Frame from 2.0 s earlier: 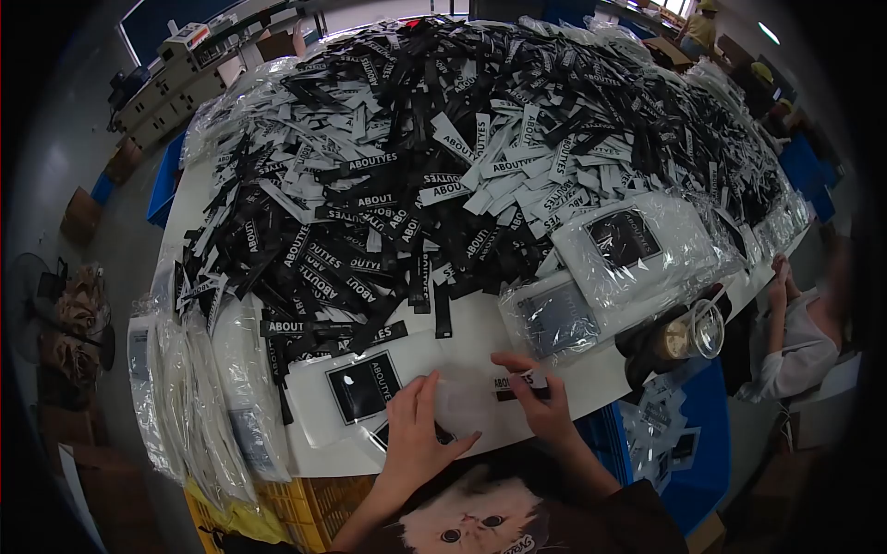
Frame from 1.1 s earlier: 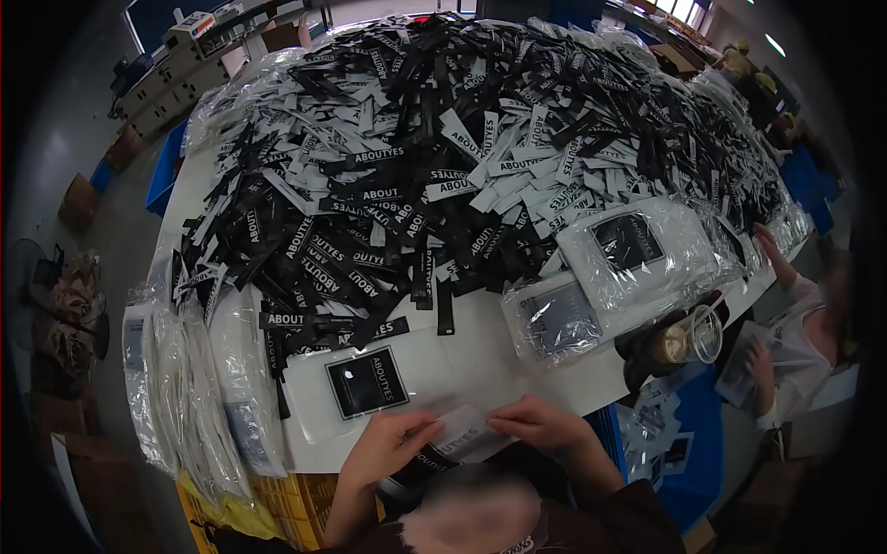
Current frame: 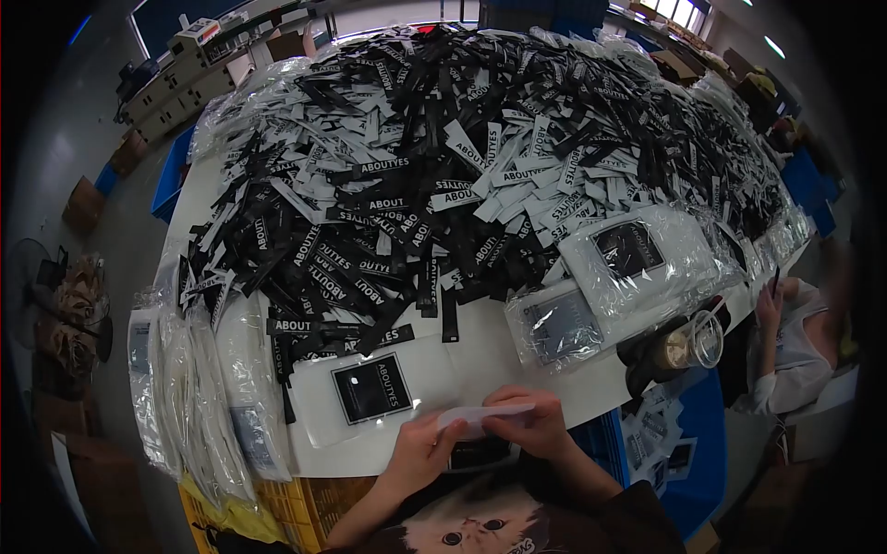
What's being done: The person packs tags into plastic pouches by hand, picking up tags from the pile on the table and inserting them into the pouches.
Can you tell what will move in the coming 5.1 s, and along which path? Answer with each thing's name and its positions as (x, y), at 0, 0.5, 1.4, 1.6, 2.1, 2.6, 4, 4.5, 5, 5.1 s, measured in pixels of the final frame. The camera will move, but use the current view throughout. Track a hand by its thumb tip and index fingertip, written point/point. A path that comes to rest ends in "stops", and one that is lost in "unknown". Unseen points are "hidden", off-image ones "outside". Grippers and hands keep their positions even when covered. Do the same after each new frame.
frosted plastic pouch with black label: (381, 386) (381, 386) (381, 386) (381, 386) (381, 387) (403, 402) (397, 424) (416, 425) (419, 438) (425, 445)
black and white tags: hidden hidden (527, 190) (507, 212) (546, 322) (512, 417) (434, 430) (482, 407) (495, 402) (489, 413)
left hand: (464, 426)/(469, 419) (439, 406)/(428, 385) (438, 408)/(429, 387) (438, 410)/(429, 389) (454, 384)/(449, 359) (463, 388)/(459, 363) (449, 418)/(442, 391) (478, 423)/(473, 395) (462, 438)/(457, 410) (466, 444)/(459, 417)
right hand: (487, 422)/(485, 414) (560, 383)/(552, 352) (560, 169)/(558, 174) (503, 228)/(514, 208) (521, 310)/(523, 280) (489, 398)/(492, 398) (447, 424)/(440, 393) (451, 434)/(445, 425) (464, 408)/(439, 407) (452, 428)/(432, 420)

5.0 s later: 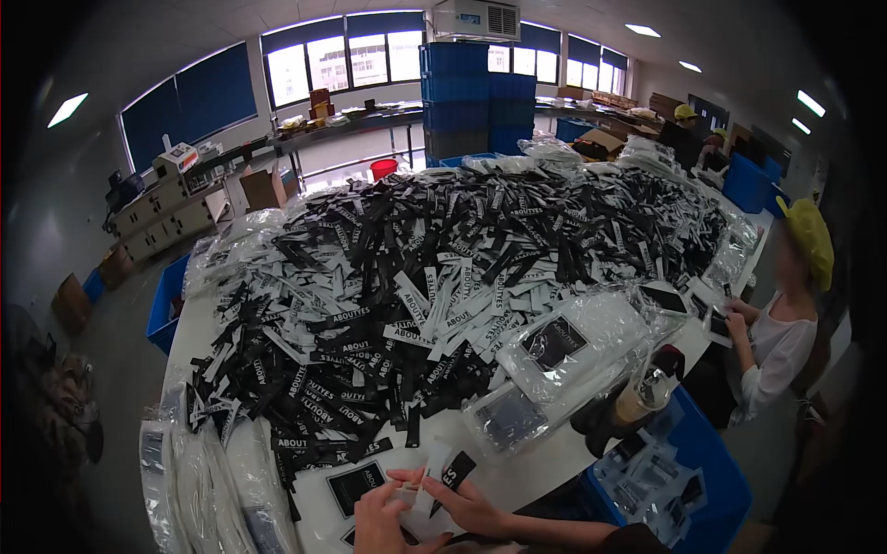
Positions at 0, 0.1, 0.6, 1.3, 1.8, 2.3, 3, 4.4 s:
frosted plastic pouch with black label: (402, 515) (407, 520) (425, 519) (434, 518) (418, 519) (473, 500) hidden hidden
black and white tags: (449, 475) (443, 482) (457, 493) hidden hidden hidden hidden hidden
left hand: (440, 515)/(432, 494) (445, 519)/(435, 499) (451, 507)/(440, 488) (435, 521)/(426, 507) (415, 511)/(419, 506) (458, 499)/(459, 493) (420, 498)/(407, 479) (421, 497)/(409, 482)
right hand: (425, 481)/(407, 484) (417, 495)/(402, 491) (433, 511)/(423, 501) (446, 512)/(460, 500) (426, 506)/(432, 508) (497, 495)/(496, 488) (406, 428)/(396, 423) (396, 330)/(395, 331)

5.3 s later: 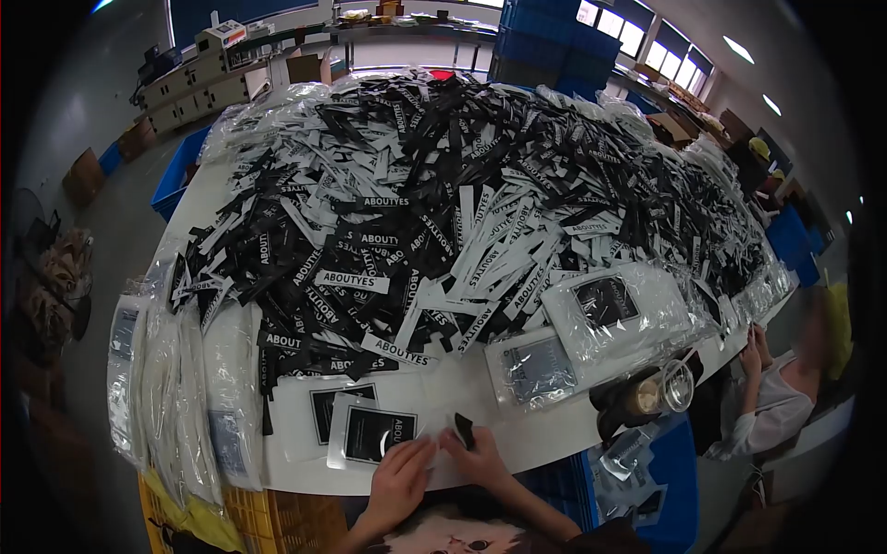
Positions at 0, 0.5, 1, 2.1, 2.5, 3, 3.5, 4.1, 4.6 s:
frosted plastic pouch with black label: (396, 438) (407, 436) (390, 443) (424, 476) (434, 495) (438, 469) (555, 471) hidden hidden
black and white tags: (464, 429) (457, 446) (476, 453) (459, 450) hidden hidden hidden hidden hidden
black and white tags: hidden hidden hidden hidden hidden hidden hidden (442, 305) (522, 407)
left hand: (425, 469)/(430, 443) (428, 457)/(428, 457) (421, 476)/(402, 453) (413, 457)/(413, 447) (431, 476)/(429, 472) (435, 461)/(431, 454) (427, 445)/(422, 440) (416, 439)/(403, 413) (382, 423)/(380, 406)
right hand: (442, 434)/(443, 446) (441, 456)/(443, 427) (440, 471)/(438, 451) (478, 431)/(475, 419) (444, 485)/(439, 485) (446, 463)/(446, 464) (560, 478)/(553, 458) (440, 314)/(440, 294) (525, 377)/(540, 379)

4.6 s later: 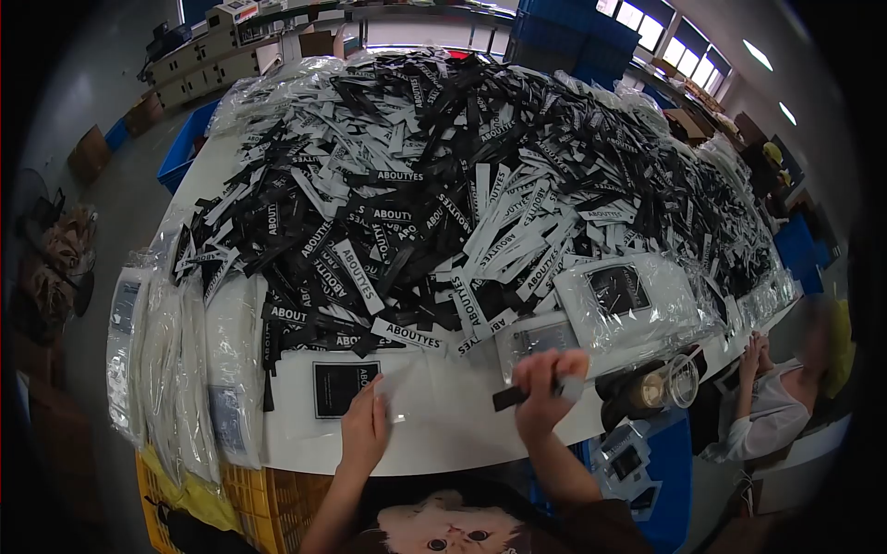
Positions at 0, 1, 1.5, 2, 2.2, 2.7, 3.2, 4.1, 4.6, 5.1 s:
frosted plastic pouch with black label: (356, 389) (397, 410) (384, 435) (392, 428) (409, 429) (439, 440) (432, 477) (577, 465) hidden hidden
black and white tags: (534, 392) (448, 430) (440, 457) (479, 433) (503, 414) (494, 423) (454, 468) hidden hidden hidden
left hand: (387, 402)/(386, 384) (410, 447)/(410, 433) (417, 448)/(411, 446) (454, 479)/(439, 442) (453, 456)/(430, 400) (476, 456)/(447, 393) (433, 450)/(432, 448) (415, 437)/(414, 423) (416, 425)/(410, 402) (401, 417)/(397, 398)
right hand: (538, 361)/(552, 363) (426, 452)/(420, 421) (439, 442)/(439, 411) (441, 451)/(444, 438) (462, 425)/(464, 416) (470, 424)/(463, 411) (469, 470)/(456, 467) (582, 473)/(582, 453) (429, 326)/(425, 287) (507, 358)/(504, 366)

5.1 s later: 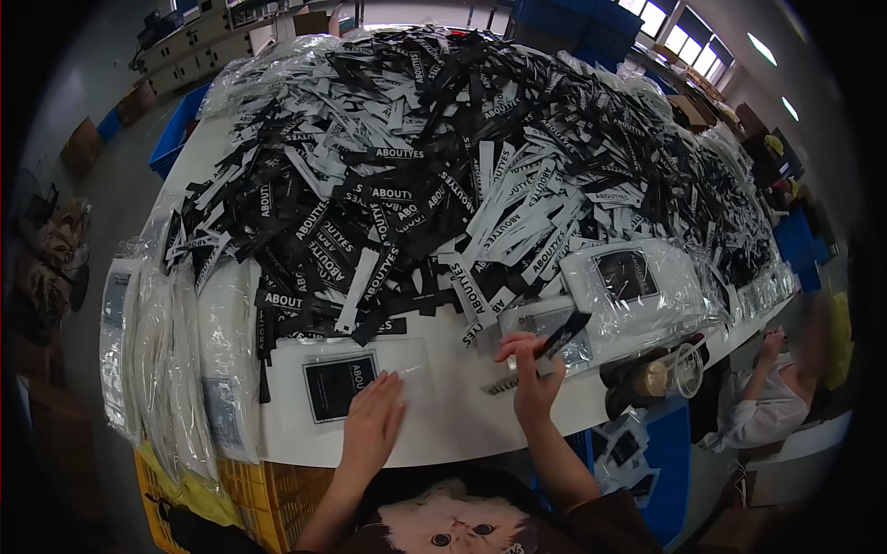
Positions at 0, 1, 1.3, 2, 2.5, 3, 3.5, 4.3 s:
frosted plastic pouch with black label: (352, 386) (395, 406) (401, 428) (394, 422) (430, 433) (433, 437) (425, 467) (454, 445)
black and white tags: (543, 352) (501, 408) (465, 418) (446, 440) (508, 419) (495, 417) (445, 454) hidden
left hand: (403, 407)/(398, 387) (423, 433)/(426, 408) (440, 462)/(431, 422) (411, 441)/(407, 434) (457, 461)/(420, 395) (468, 460)/(438, 396) (418, 435)/(412, 436) (444, 443)/(443, 431)
right hand: (515, 346)/(511, 354) (469, 401)/(465, 411) (440, 428)/(442, 426) (430, 436)/(416, 409) (469, 429)/(468, 410) (475, 411)/(459, 401) (469, 446)/(456, 437) (472, 444)/(470, 431)

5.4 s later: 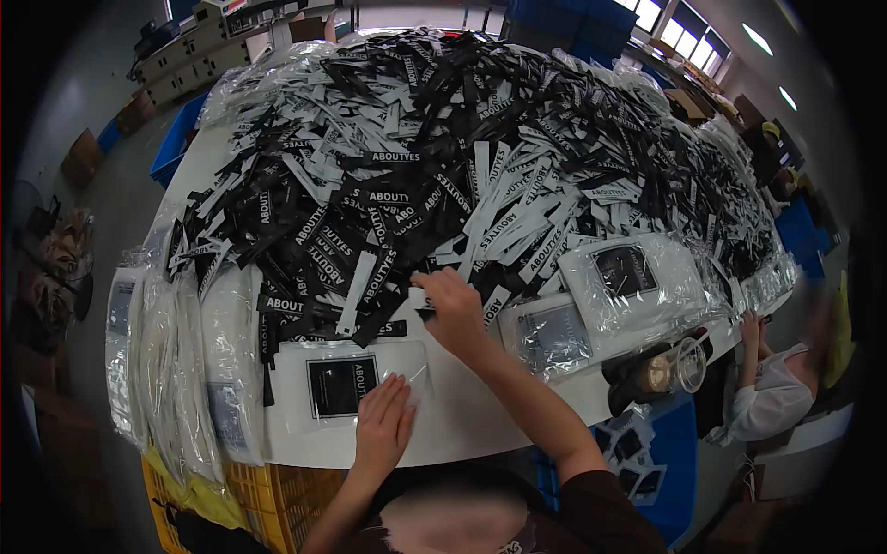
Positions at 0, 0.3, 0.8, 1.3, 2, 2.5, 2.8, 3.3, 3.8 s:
frosted plastic pouch with black label: (352, 385) (351, 383) (392, 415) (404, 437) (392, 407) (429, 429) (438, 435) (432, 455) (447, 444)
black and white tags: (420, 301) (513, 379) (502, 403) (439, 448) (459, 422) (516, 383) (490, 405) (452, 441) hidden
left hand: (408, 408)/(407, 389) (403, 415)/(402, 390) (418, 432)/(422, 402) (431, 446)/(415, 421) (410, 432)/(383, 414) (455, 446)/(427, 389) (470, 451)/(435, 395) (422, 433)/(419, 427) (437, 439)/(431, 428)
right hand: (423, 298)/(418, 280) (482, 357)/(474, 357) (479, 387)/(473, 390) (425, 448)/(431, 443) (443, 426)/(440, 399) (511, 382)/(501, 370) (469, 408)/(455, 397) (472, 434)/(466, 423) (455, 446)/(450, 435)

